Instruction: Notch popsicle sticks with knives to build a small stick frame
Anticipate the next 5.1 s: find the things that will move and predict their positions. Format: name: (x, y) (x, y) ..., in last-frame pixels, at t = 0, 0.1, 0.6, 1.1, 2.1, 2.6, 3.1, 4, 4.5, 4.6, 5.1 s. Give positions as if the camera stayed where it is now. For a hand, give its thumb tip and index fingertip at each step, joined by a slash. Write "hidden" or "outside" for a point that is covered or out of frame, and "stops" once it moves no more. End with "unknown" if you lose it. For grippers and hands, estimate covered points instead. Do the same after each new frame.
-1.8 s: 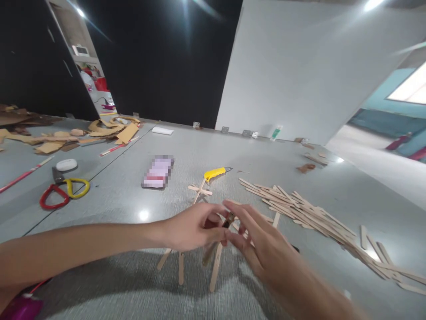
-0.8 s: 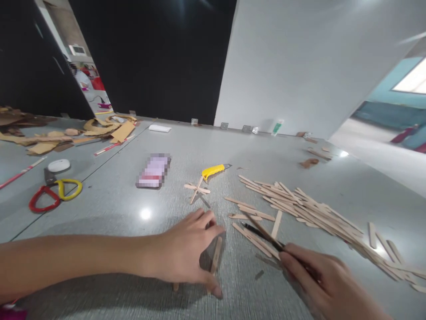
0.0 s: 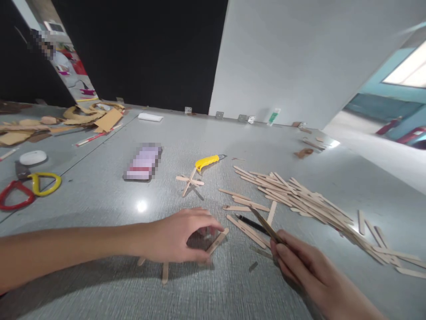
slim metal craft knife: (272, 233) (273, 234) (274, 236) (280, 254) (304, 262) (320, 266) (312, 282) (295, 314) outside (282, 319) (278, 319)
wooden popsicle stick: (215, 244) (215, 245) (216, 253) (212, 258) (226, 279) (228, 289) (230, 289) (231, 291) (232, 293) (232, 287) (232, 281)
left hand: (231, 255)/(239, 226) (230, 254)/(233, 235) (229, 270)/(242, 243) (207, 252)/(240, 267) (210, 281)/(241, 287) (217, 283)/(245, 293) (216, 291)/(247, 292) (223, 283)/(252, 293) (228, 293)/(255, 288) (229, 290)/(258, 282) (228, 288)/(257, 275)
right hand: (290, 241)/(281, 229) (290, 237)/(285, 228) (290, 235)/(283, 241) (283, 249)/(281, 260) unknown

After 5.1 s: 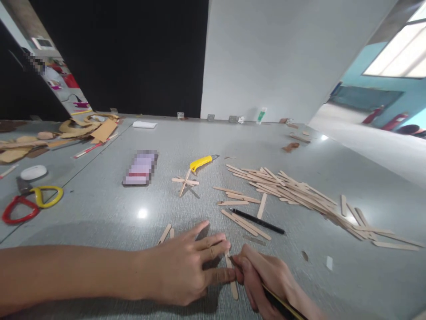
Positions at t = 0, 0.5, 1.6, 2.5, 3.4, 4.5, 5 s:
slim metal craft knife: (272, 293) (276, 291) (286, 293) (285, 272) (283, 263) (259, 264) (264, 265)
left hand: (228, 274)/(253, 259) (228, 275)/(253, 259) (227, 270)/(249, 255) (224, 273)/(249, 266) (221, 271)/(248, 270) stops
right hand: (254, 249)/(259, 275) (258, 243)/(260, 272) (255, 245)/(263, 274) (254, 231)/(259, 263) (251, 228)/(260, 259) (258, 242)/(247, 250) (258, 248)/(252, 258)

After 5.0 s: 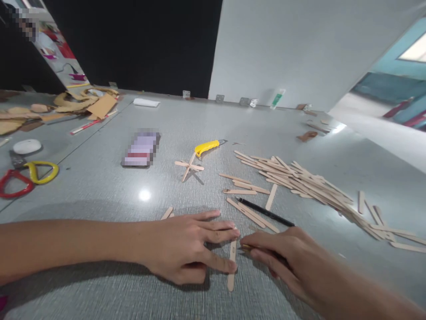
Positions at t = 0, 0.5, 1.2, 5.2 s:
slim metal craft knife: (270, 258) hidden hidden (281, 188)
wooden popsicle stick: (232, 259) (232, 258) (232, 258) (236, 245)
left hand: (225, 262)/(250, 259) (223, 262)/(250, 260) (225, 262)/(250, 260) (220, 233)/(240, 234)

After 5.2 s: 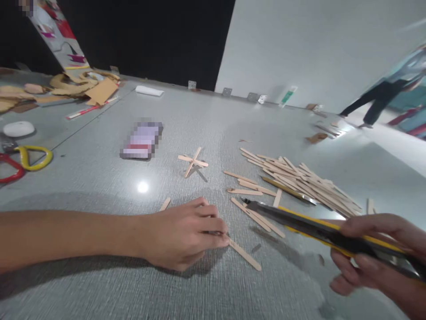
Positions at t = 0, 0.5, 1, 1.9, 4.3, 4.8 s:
yellow utility knife: hidden (307, 265) (323, 246) (292, 261) hidden hidden
wooden popsicle stick: (238, 249) (240, 258) (230, 241) (208, 244) (214, 253) (214, 254)
left hand: (221, 234)/(243, 237) (269, 250)/(260, 238) (232, 240)/(248, 221) (213, 254)/(213, 240) (204, 239)/(223, 234) (204, 236)/(225, 235)

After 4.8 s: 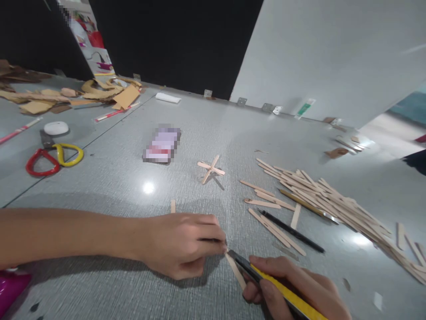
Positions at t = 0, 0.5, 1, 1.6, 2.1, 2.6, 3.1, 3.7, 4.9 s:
yellow utility knife: hidden (277, 301) (284, 308) (291, 298) (285, 301) (279, 306) (309, 262) (298, 249) (264, 219)
left hand: (222, 244)/(242, 245) (223, 250)/(238, 243) (221, 249)/(235, 242) (222, 245)/(233, 246) (223, 243)/(235, 243) (222, 242)/(237, 242) (224, 239)/(233, 244) (222, 240)/(236, 243) (224, 236)/(237, 243)

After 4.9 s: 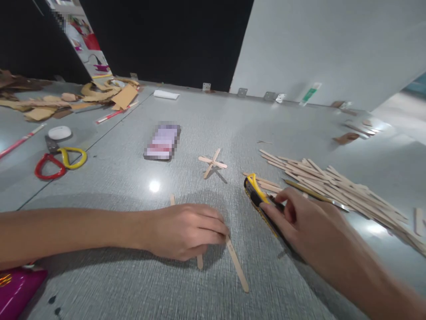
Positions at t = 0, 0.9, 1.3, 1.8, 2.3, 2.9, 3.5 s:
wooden popsicle stick: (234, 259) (228, 245) (228, 244) (231, 248) (235, 261) (230, 244) (237, 240)
left hand: (229, 229)/(242, 236) (223, 227)/(245, 235) (222, 229)/(246, 238) (221, 228)/(244, 238) (223, 228)/(244, 238) (233, 220)/(246, 227) (246, 221)/(246, 233)
right hand: (276, 195)/(288, 204) (256, 246)/(233, 220) (257, 248)/(238, 221) (261, 246)/(238, 219) (260, 249)/(233, 220) (255, 235)/(250, 247) (259, 224)/(256, 246)

